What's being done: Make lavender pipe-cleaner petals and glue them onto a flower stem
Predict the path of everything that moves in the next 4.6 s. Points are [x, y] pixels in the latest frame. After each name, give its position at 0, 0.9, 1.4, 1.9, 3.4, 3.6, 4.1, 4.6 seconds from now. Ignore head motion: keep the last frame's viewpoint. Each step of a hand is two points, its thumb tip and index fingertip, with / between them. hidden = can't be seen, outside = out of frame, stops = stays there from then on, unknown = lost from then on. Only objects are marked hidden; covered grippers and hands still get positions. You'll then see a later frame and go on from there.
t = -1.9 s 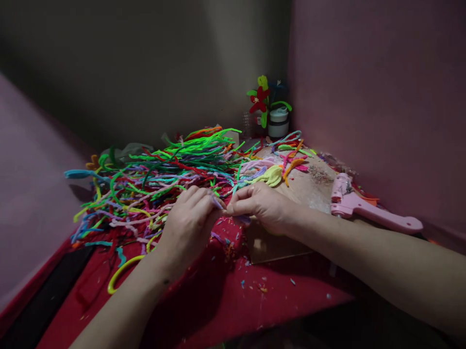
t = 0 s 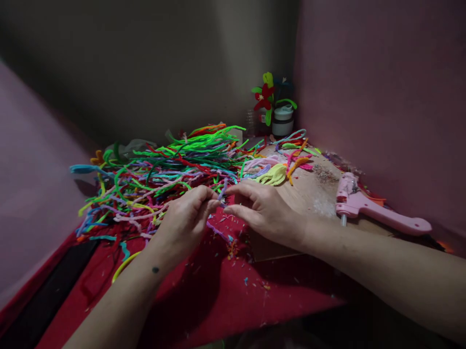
folded lavender pipe-cleaner petal: [222, 195] [224, 209] [227, 209] [228, 215] [229, 204] [231, 201] stops
left hand: [218, 203]/[215, 210] [220, 200]/[219, 203] [219, 199]/[218, 202] [221, 206]/[225, 208] [230, 203]/[224, 209] [234, 209]/[228, 212] [237, 210]/[232, 213] [238, 206]/[231, 214]
right hand: [228, 205]/[225, 202] [230, 215]/[225, 226] [237, 212]/[229, 220] [228, 215]/[229, 221] [229, 207]/[237, 213] [231, 202]/[237, 206] [232, 201]/[236, 205] [232, 203]/[237, 209]

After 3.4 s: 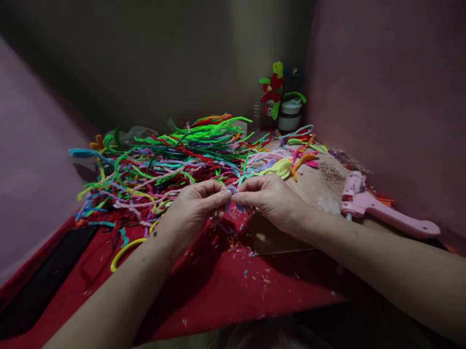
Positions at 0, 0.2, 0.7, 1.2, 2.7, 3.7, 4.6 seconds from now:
folded lavender pipe-cleaner petal: [232, 196] [234, 193] [235, 190] [234, 190] [236, 191] [234, 190] [30, 199]
left hand: [234, 194]/[227, 200] [237, 201]/[231, 204] [241, 202]/[235, 205] [242, 198]/[234, 206] [242, 201]/[236, 210] [241, 200]/[237, 207] [49, 192]/[45, 210]

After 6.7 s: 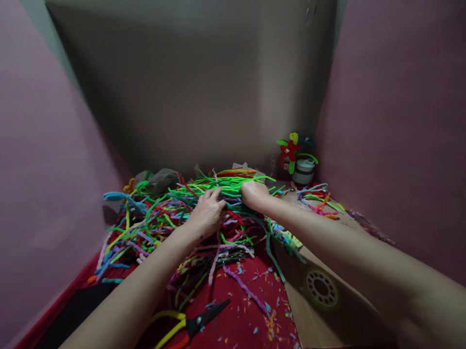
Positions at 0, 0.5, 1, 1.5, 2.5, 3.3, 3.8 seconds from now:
long lavender pipe cleaner: hidden hidden hidden hidden [280, 205] [294, 243] [306, 289]
left hand: [229, 211]/[227, 208] [227, 205]/[229, 193] [226, 207]/[227, 187] [224, 204]/[225, 188] [268, 230]/[279, 214] [281, 265]/[290, 249] [273, 254]/[269, 252]
right hand: [247, 196]/[244, 195] [250, 189]/[248, 189] [238, 196]/[238, 197] [229, 193]/[229, 193] [274, 217]/[276, 214] [292, 210]/[287, 211] [281, 263]/[277, 276]

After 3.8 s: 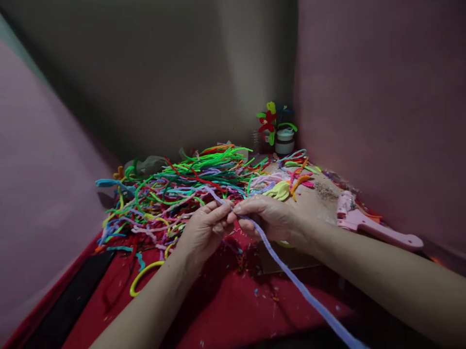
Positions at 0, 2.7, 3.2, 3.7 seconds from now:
long lavender pipe cleaner: [258, 229] [284, 247] stops
scissors with yellow and red handles: [147, 277] [193, 248] [197, 249] [201, 249]
left hand: [231, 206]/[231, 206] [174, 258]/[183, 262] unknown
right hand: [238, 212]/[234, 221] [242, 228]/[248, 232] [244, 232]/[252, 236] [244, 232]/[245, 237]

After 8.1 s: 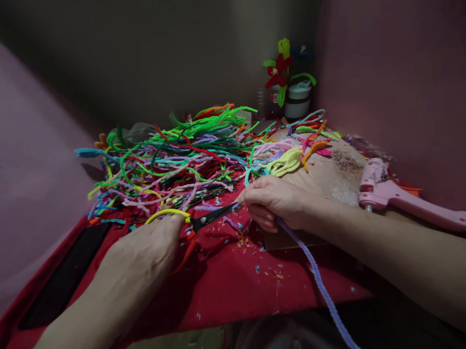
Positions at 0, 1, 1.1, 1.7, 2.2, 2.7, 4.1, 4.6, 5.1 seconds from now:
long lavender pipe cleaner: [287, 231] [290, 229] [286, 228] [290, 237] [291, 235] [290, 233] [274, 212] [269, 204] [231, 170]
scissors with yellow and red handles: [190, 226] [178, 212] [176, 210] [180, 186] [185, 187] [182, 189] hidden [128, 246] [128, 246]
right hand: [241, 203]/[266, 212] [239, 201]/[261, 204] [235, 200]/[258, 203] [230, 217]/[237, 224] [234, 223]/[234, 232] [233, 228]/[237, 233] [249, 168]/[250, 172] [250, 162]/[252, 166] [242, 166]/[235, 169]

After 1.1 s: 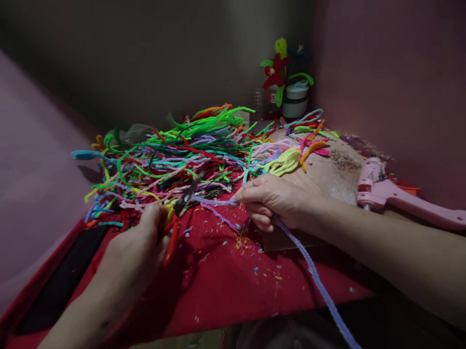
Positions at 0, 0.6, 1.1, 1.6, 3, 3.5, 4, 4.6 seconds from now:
long lavender pipe cleaner: [284, 229] [289, 238] [289, 236] [288, 234] [273, 213] [267, 205] [228, 171] [227, 171]
scissors with yellow and red handles: [173, 212] [176, 188] [181, 189] [178, 191] hidden [123, 249] stops
left hand: [174, 228]/[170, 225] [217, 200]/[202, 191] [216, 198]/[200, 198] [216, 201]/[195, 203] unknown
right hand: [233, 202]/[255, 204] [228, 218]/[235, 225] [231, 225]/[232, 234] [231, 229]/[235, 235] [246, 169]/[247, 173] [248, 163]/[250, 167] [239, 167]/[232, 170] [261, 141]/[253, 150]

